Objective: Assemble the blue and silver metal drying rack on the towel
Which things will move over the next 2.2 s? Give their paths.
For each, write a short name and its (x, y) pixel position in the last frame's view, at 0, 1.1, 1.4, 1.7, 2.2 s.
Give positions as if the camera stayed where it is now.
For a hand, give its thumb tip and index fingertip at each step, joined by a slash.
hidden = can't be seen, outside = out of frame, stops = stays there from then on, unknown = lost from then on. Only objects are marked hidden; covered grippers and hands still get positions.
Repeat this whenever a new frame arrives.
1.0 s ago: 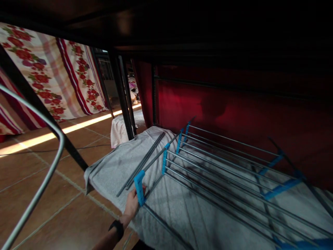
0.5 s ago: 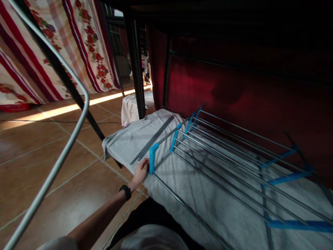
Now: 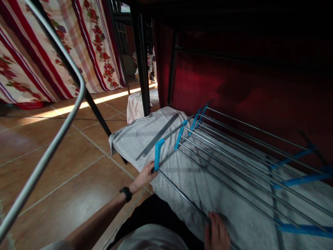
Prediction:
right hand: (203, 222)/(204, 212) (198, 219)/(195, 210) stops

